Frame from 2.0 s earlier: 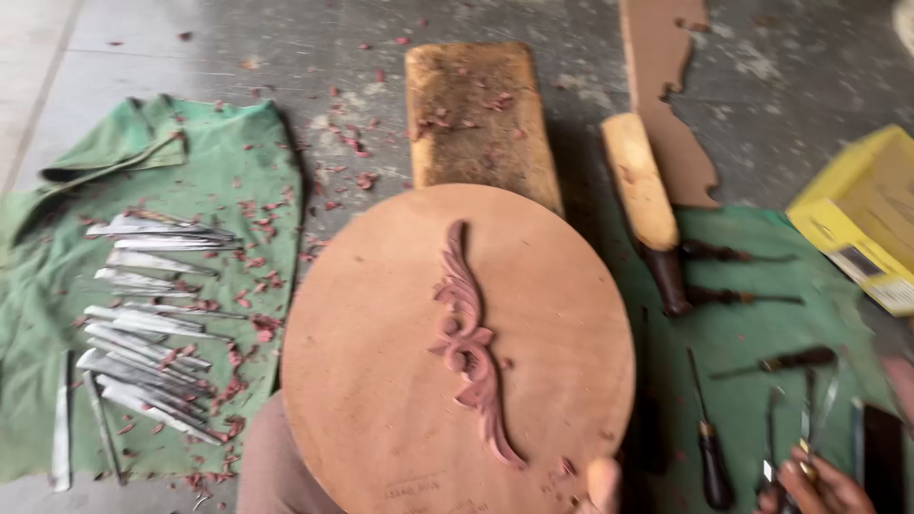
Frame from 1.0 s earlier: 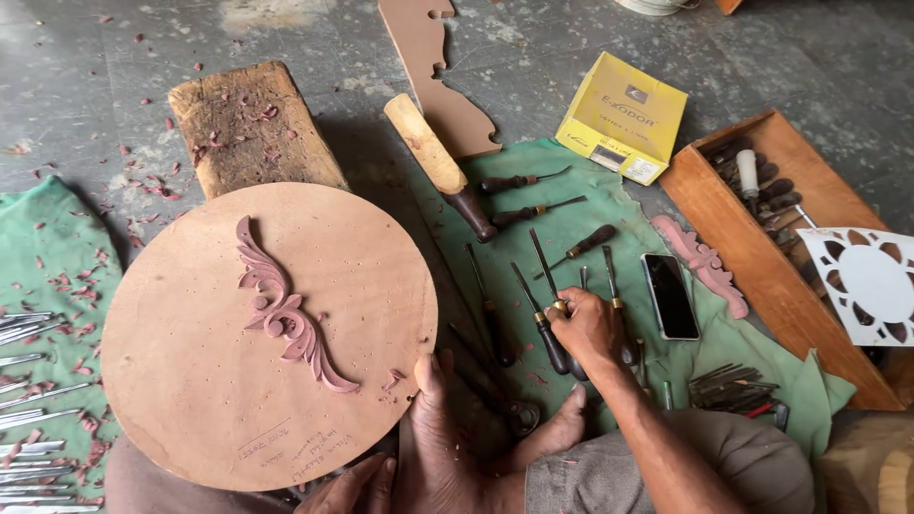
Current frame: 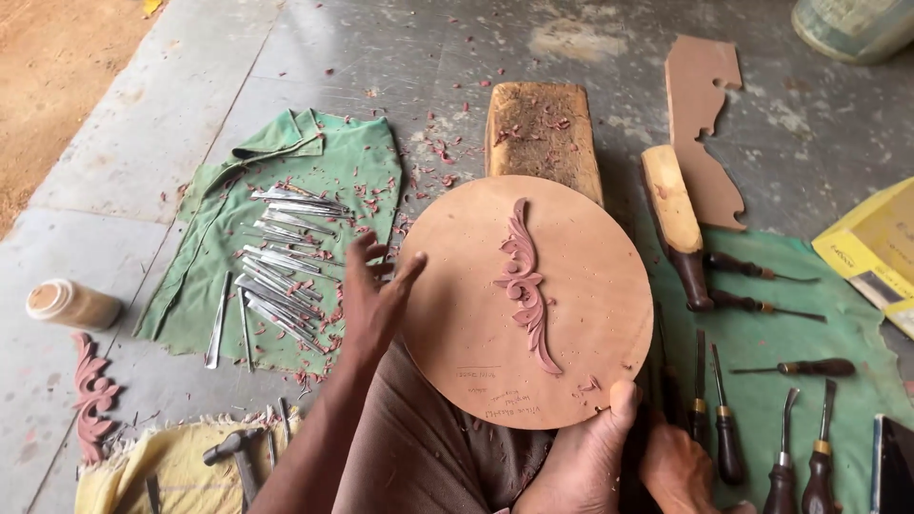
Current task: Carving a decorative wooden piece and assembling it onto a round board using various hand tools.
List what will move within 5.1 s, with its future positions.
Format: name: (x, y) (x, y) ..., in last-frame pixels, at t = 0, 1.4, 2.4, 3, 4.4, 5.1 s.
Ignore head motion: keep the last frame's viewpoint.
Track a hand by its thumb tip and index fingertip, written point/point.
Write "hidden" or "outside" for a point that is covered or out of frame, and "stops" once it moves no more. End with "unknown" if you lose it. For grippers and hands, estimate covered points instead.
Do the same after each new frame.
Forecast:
round wooden board: (526, 301) (560, 270) (546, 272) (546, 256) stops
carved pink floral ornament: (526, 286) (556, 259) (539, 267) (526, 255) stops
metal pincers: hidden (874, 441) (559, 231) (510, 212) (498, 207) (507, 207)
left hand: (411, 250)/(364, 230) (467, 218)/(469, 221) (537, 325)/(441, 227) (522, 307)/(462, 213) (515, 278)/(456, 203) (513, 271)/(460, 201)
right hand: (638, 426)/(654, 405) outside/(880, 385) (602, 210)/(579, 165) (552, 196)/(538, 162) (543, 163)/(531, 193) (540, 154)/(532, 192)

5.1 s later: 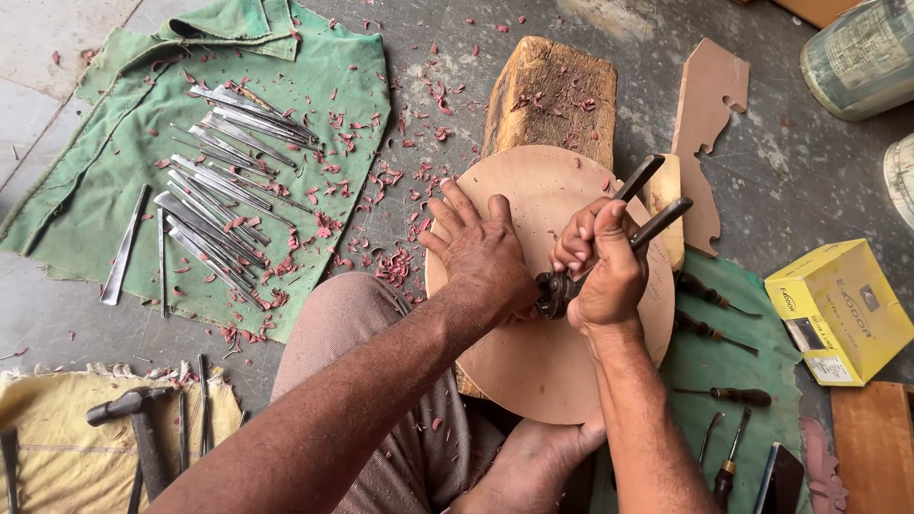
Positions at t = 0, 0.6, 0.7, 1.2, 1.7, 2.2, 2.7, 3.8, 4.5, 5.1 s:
round wooden board: (550, 284) (550, 284) (550, 284) (550, 284) (550, 284) (550, 284) (550, 284) (550, 284) (550, 284) (555, 302)
carved pink floral ornament: (561, 297) (561, 297) (561, 297) (561, 297) (561, 297) (561, 297) (561, 297) (561, 297) (561, 297) (579, 298)
metal pincers: (586, 268) (586, 261) (583, 258) (584, 259) (586, 261) (603, 266) (606, 236) (703, 505) outside outside
left hand: (527, 308)/(485, 205) (524, 296)/(482, 203) (525, 293)/(484, 205) (526, 295)/(485, 206) (525, 301)/(486, 205) (530, 300)/(486, 205) (537, 298)/(492, 203) (595, 473)/(588, 415) (359, 441)/(356, 391) (510, 363)/(437, 306)
right hand: (625, 200)/(589, 235) (637, 188)/(589, 220) (630, 181)/(589, 218) (623, 184)/(585, 221) (637, 176)/(596, 217) (680, 204)/(622, 232) (656, 133)/(620, 179) (858, 455)/(749, 463) outside/(658, 414) outside/(736, 486)

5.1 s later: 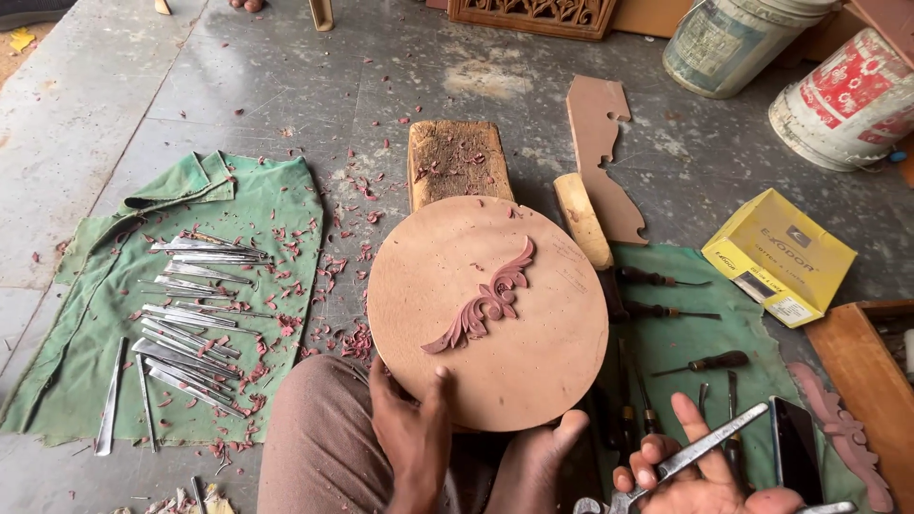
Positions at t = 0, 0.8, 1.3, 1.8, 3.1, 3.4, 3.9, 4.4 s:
round wooden board: (488, 313) (473, 335) (451, 320) stops
carved pink floral ornament: (490, 300) (477, 315) (456, 306) stops
metal pincers: (664, 483) (628, 395) (517, 287) (500, 280) (504, 266) (498, 272) (500, 267) (505, 273)
left hand: (446, 371)/(374, 347) (391, 266)/(393, 226) (494, 341)/(426, 256) (490, 323)/(421, 251) (487, 330)/(421, 244) (479, 323)/(420, 243) (480, 317)/(422, 244) (473, 310)/(422, 243)
right hand: (798, 494)/(671, 405) (727, 363)/(643, 297) (561, 246)/(533, 207) (529, 219)/(506, 242) (512, 193)/(500, 233) (509, 215)/(491, 243) (500, 193)/(496, 234) (515, 204)/(502, 236)

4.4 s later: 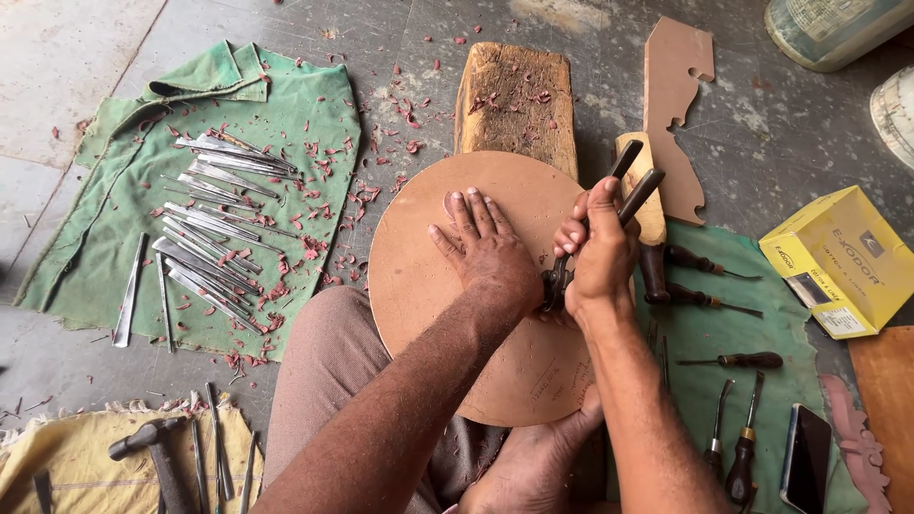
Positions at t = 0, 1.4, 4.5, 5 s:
metal pincers: (578, 257) (731, 407) hidden hidden
left hand: (522, 284)/(481, 199) (296, 389)/(291, 372) outside outside
right hand: (613, 178)/(583, 213) (769, 408)/(719, 378) unknown

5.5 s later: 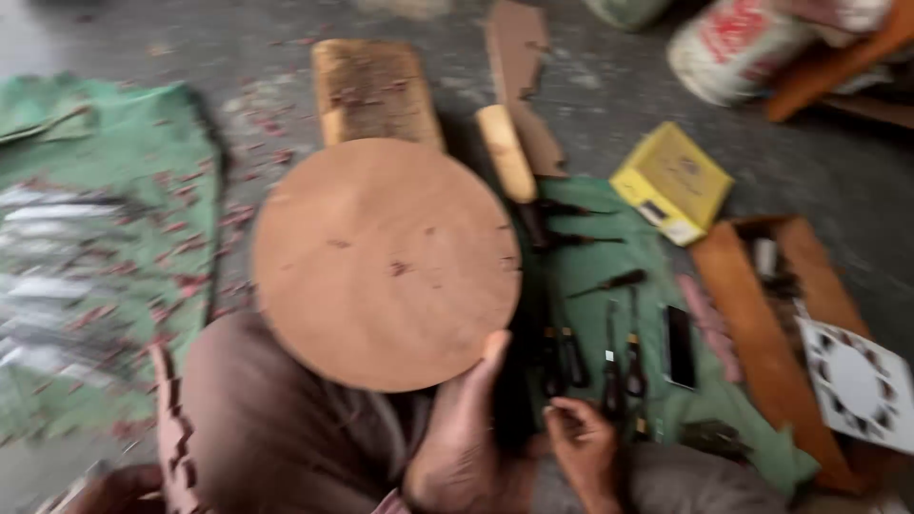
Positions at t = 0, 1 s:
flat uncarved pink cutout: (174, 435) (417, 300)
left hand: (315, 416)/(317, 379) (368, 374)/(341, 362)

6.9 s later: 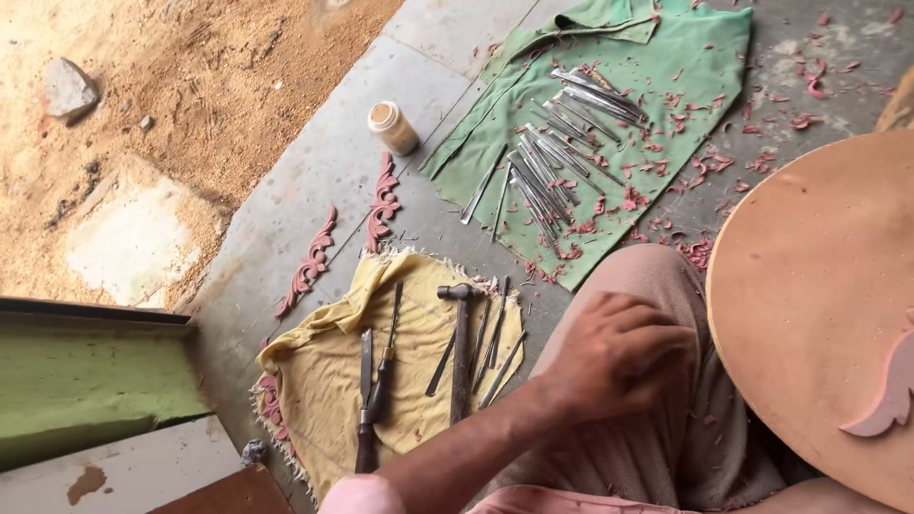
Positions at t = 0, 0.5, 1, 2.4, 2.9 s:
left hand: (676, 363)/(689, 337) (502, 318)/(497, 312) outside (641, 308)/(642, 302) (461, 333)/(451, 325)

